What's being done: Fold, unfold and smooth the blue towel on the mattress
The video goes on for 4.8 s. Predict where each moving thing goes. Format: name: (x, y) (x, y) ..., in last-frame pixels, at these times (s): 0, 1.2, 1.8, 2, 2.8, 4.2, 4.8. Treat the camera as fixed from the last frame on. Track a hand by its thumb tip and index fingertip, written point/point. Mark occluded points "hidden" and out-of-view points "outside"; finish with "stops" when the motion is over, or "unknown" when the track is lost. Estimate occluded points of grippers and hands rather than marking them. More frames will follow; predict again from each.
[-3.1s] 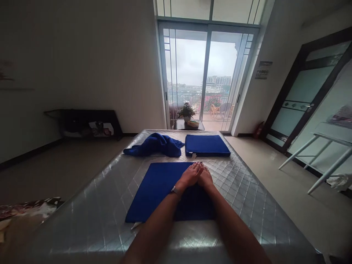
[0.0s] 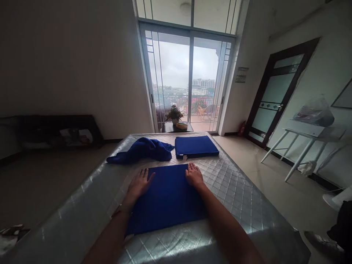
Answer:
left hand: (153, 174)/(146, 169) (174, 172)/(170, 166) (164, 179)/(160, 173) (151, 183)/(147, 175) (154, 181)/(146, 175) (144, 209)/(142, 196) (190, 220)/(191, 199)
right hand: (186, 170)/(188, 164) (187, 175)/(190, 168) (187, 175)/(190, 168) (187, 175)/(190, 168) (189, 192)/(191, 181) (192, 208)/(193, 194) (191, 209)/(193, 195)

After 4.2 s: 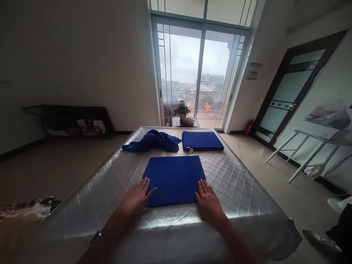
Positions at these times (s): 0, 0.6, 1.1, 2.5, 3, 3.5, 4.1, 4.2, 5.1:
left hand: (155, 190)/(153, 180) (195, 201)/(196, 186) (156, 204)/(154, 191) (185, 187)/(183, 188) (185, 181)/(183, 171) unknown
right hand: (197, 193)/(198, 182) (196, 194)/(198, 182) (196, 193)/(199, 182) (193, 177)/(196, 169) (193, 177)/(196, 169) (192, 171)/(194, 165) (192, 165)/(196, 159) stops

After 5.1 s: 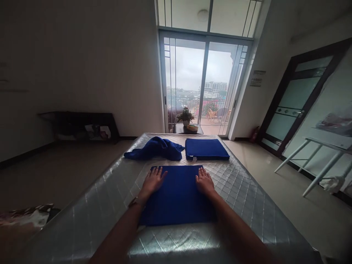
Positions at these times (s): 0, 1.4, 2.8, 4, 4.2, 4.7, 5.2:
left hand: (168, 173)/(164, 167) (204, 172)/(203, 167) (165, 170)/(159, 165) (160, 192)/(157, 182) (163, 192)/(158, 181) (205, 214)/(204, 195) (148, 214)/(141, 197)
right hand: (197, 176)/(200, 169) (194, 175)/(196, 166) (196, 180)/(199, 172) (199, 195)/(201, 184) (199, 206)/(202, 193) stops

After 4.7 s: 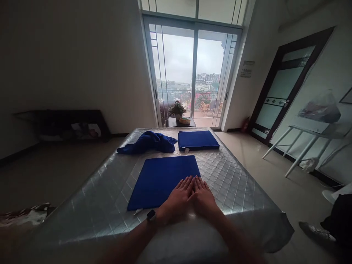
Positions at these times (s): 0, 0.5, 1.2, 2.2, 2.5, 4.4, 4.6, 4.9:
left hand: (196, 194)/(196, 179) (145, 199)/(137, 186) (147, 200)/(138, 186) (172, 185)/(170, 176) (162, 195)/(170, 187) unknown
right hand: (192, 191)/(193, 179) (191, 189)/(194, 178) (189, 176)/(193, 168) stops

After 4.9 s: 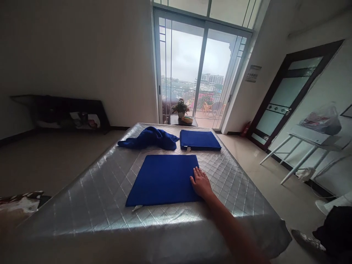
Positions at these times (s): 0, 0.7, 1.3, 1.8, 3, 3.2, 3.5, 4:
right hand: (191, 176)/(194, 168) (190, 193)/(191, 182) (192, 192)/(193, 181) (192, 188)/(195, 179) (190, 176)/(193, 168) stops

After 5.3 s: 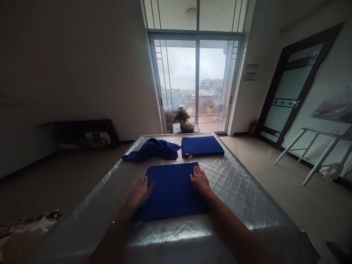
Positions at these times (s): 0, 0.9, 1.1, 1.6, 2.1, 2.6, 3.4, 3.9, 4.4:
left hand: (155, 183)/(148, 178) (160, 179)/(155, 173) unknown
right hand: (191, 175)/(195, 168) (191, 175)/(195, 168) (189, 170)/(192, 164) (190, 170)/(193, 163) (191, 172)/(192, 164) (190, 169)/(193, 163) (192, 177)/(195, 170) (192, 177)/(195, 169) (191, 194)/(195, 183)

